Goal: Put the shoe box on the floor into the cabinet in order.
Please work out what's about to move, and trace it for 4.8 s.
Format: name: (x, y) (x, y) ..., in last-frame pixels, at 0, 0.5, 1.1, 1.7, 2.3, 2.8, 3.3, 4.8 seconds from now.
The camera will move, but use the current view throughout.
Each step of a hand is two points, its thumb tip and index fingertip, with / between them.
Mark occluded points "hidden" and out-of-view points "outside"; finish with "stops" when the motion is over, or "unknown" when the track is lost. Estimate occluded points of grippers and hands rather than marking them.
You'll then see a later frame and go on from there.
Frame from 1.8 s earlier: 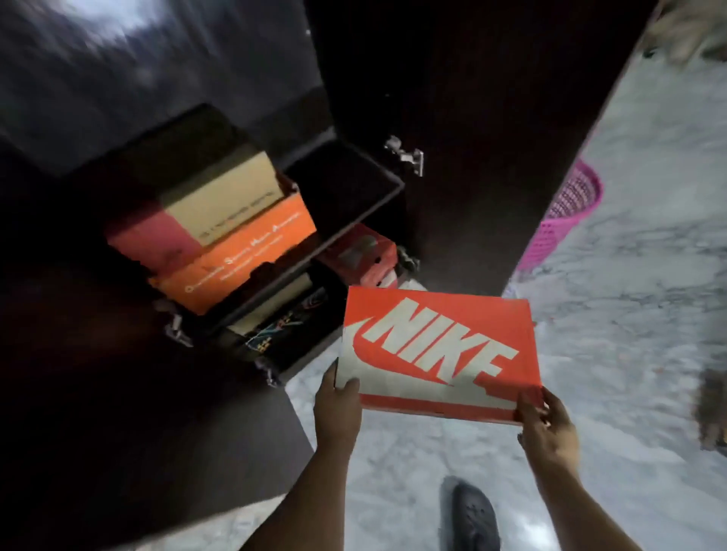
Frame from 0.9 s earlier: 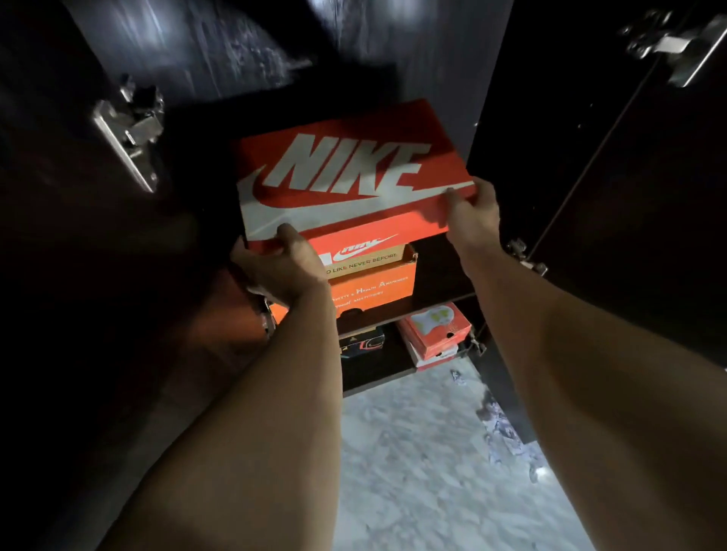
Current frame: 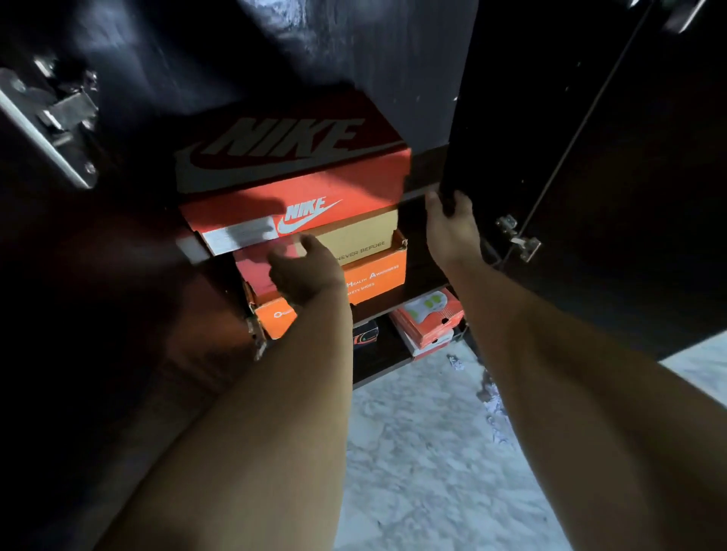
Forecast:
light blue Veranevada shoe box: hidden outside outside outside outside (521, 208) (467, 206) hidden
left hand: (301, 232)/(285, 241) (693, 490)/(676, 485) outside outside (568, 480)/(524, 449) (478, 278)/(453, 269) (448, 246)/(416, 246) outside
right hand: (435, 194)/(460, 190) outside outside outside (672, 508)/(666, 489) (536, 274)/(545, 268) (487, 238)/(508, 231) outside

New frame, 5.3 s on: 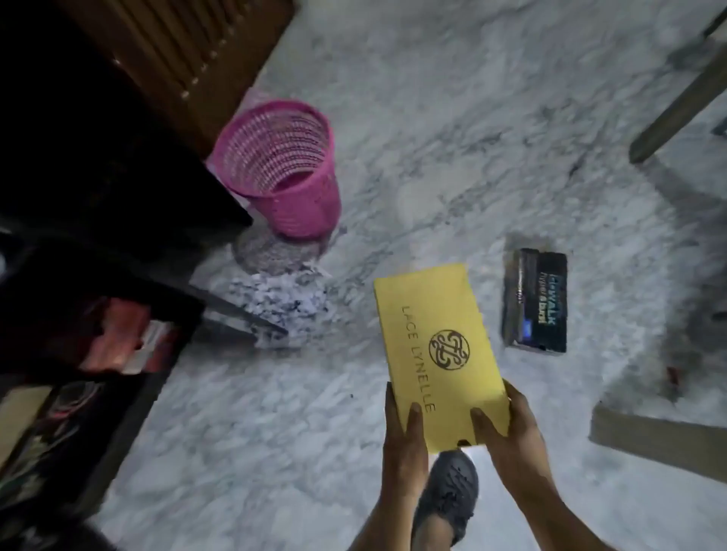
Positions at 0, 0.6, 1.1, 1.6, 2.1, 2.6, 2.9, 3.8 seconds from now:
yellow Lace Lynelle shoe box: (440, 354) outside outside outside hidden hidden hidden outside
black Skechers GoWalk shoe box: (541, 300) (541, 300) (541, 300) (541, 300) (541, 300) (541, 300) (529, 295) (175, 459)
left hand: (417, 403)/(396, 380) outside outside outside (216, 420)/(206, 419) (495, 328)/(481, 323) (522, 323)/(520, 317) outside
right hand: (471, 411)/(493, 379) outside outside outside (252, 357)/(295, 344) (552, 321)/(569, 325) (547, 331)/(555, 326) outside/(139, 497)

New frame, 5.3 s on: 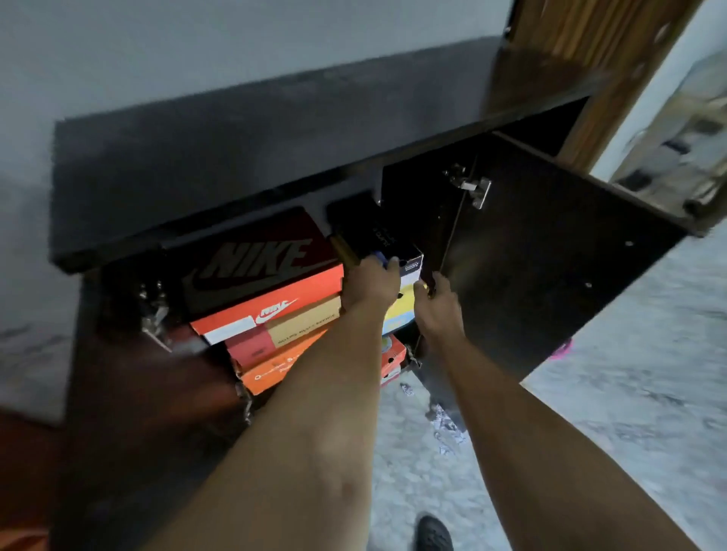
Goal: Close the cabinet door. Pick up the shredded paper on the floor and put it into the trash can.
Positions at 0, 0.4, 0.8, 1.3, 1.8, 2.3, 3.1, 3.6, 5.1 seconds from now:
black Skechers GoWalk shoe box: (381, 239) (374, 267) (374, 267) (374, 267) (374, 267) (374, 267) (374, 267) (374, 267) hidden
dark cabinet door with metal handle: (136, 426) (136, 426) (204, 523) (236, 471) (271, 386) (272, 339) stops
dark cabinet door with metal handle: (545, 267) (545, 267) (545, 267) (545, 267) (545, 267) (545, 267) (512, 297) (447, 299) (421, 360)
left hand: (393, 256)/(387, 277) (330, 249)/(324, 237) (195, 268)/(191, 210) (192, 260)/(192, 211) (212, 215)/(214, 181) (213, 206)/(222, 179) (306, 195)/(312, 147) (310, 194)/(317, 145) (455, 236)/(456, 222)
right hand: (419, 282)/(434, 274) (363, 336)/(374, 319) outside/(108, 467) (229, 453)/(287, 434) (319, 288)/(387, 291) (301, 228)/(317, 256) (612, 212)/(651, 211) (497, 247)/(488, 242) (492, 279)/(511, 267)

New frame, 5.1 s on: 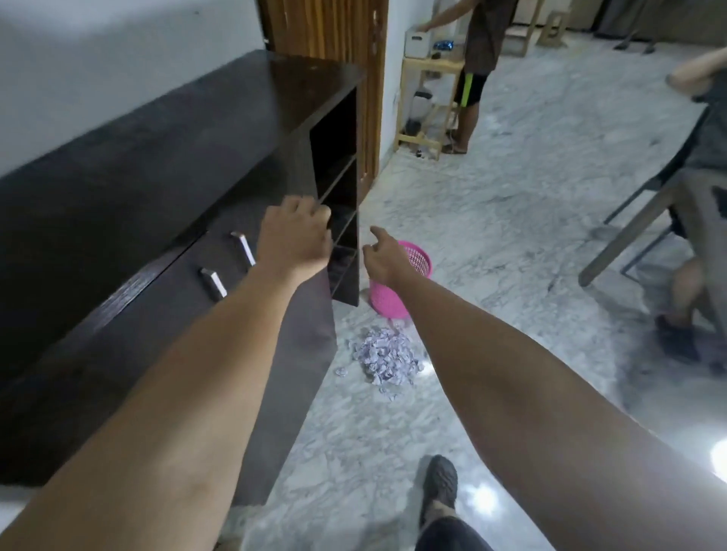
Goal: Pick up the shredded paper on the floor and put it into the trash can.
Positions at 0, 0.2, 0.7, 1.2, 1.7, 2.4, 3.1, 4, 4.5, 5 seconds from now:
bunch of shredded white paper: (387, 357) (387, 357) (387, 357) (385, 359) (394, 354) (386, 358) (388, 360) (398, 285) (391, 363) (383, 370)
left hand: (325, 233)/(320, 222) (382, 283)/(376, 272) (380, 370)/(375, 355) (382, 360)/(386, 349) (386, 344)/(388, 345) (396, 279)/(393, 267) (386, 362)/(386, 341) (395, 270)/(394, 270) (395, 294)/(394, 287) (371, 390)/(358, 362)
right hand: (365, 250)/(371, 234) (425, 273)/(427, 263) (416, 356)/(418, 351) (390, 358)/(396, 348) (406, 345)/(407, 343) (408, 275)/(408, 266) (391, 360)/(401, 348) (411, 276)/(410, 274) (415, 299)/(411, 296) (378, 388)/(381, 372)

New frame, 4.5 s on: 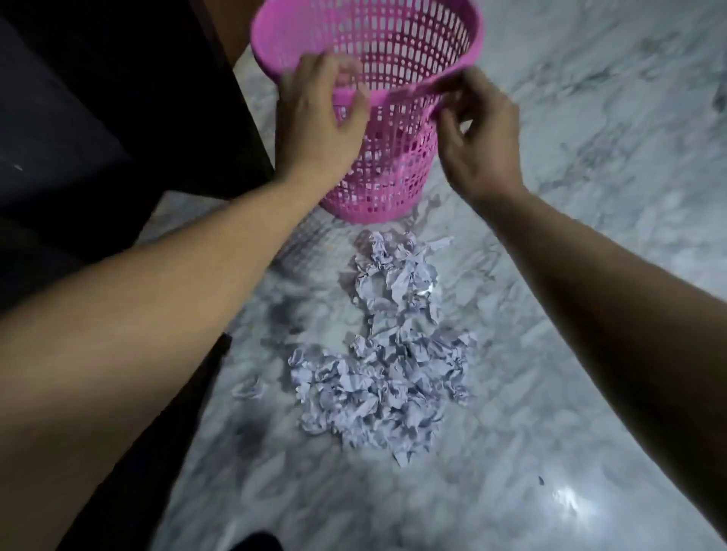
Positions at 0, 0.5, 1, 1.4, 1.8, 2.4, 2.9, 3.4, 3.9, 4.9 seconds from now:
bunch of shredded white paper: (386, 369) (362, 371) (375, 336) (382, 313) outside (408, 338) (390, 349) (403, 349) (401, 119) (401, 269)
left hand: (362, 98)/(356, 76) (334, 437)/(289, 356) (351, 384)/(356, 352) (350, 319)/(355, 308) outside (352, 252)/(345, 215) (384, 350)/(363, 294) (376, 338)/(374, 339) (352, 135)/(358, 134) (386, 291)/(391, 235)
right hand: (452, 105)/(430, 96) (355, 426)/(361, 372) (385, 361)/(389, 348) (399, 278)/(406, 300) outside (452, 222)/(444, 219) (394, 358)/(413, 320) (422, 349)/(421, 344) (433, 123)/(431, 128) (401, 279)/(425, 229)

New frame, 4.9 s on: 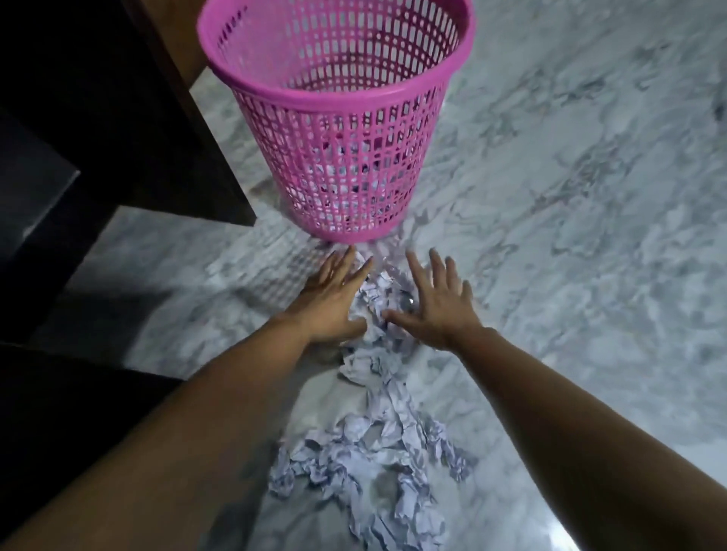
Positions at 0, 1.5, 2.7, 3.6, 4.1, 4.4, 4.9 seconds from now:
bunch of shredded white paper: (383, 301) (374, 431) (387, 408) outside (393, 402) (393, 402) (383, 375)
left hand: (366, 324)/(372, 259) (316, 3)/outside (354, 405)/(367, 367) outside (368, 345)/(348, 273) (356, 527)/(345, 419) (361, 398)/(371, 350)
right hand: (384, 311)/(410, 253) outside (407, 426)/(403, 397) outside (470, 271)/(458, 260) (385, 442)/(422, 355) (395, 395)/(407, 385)

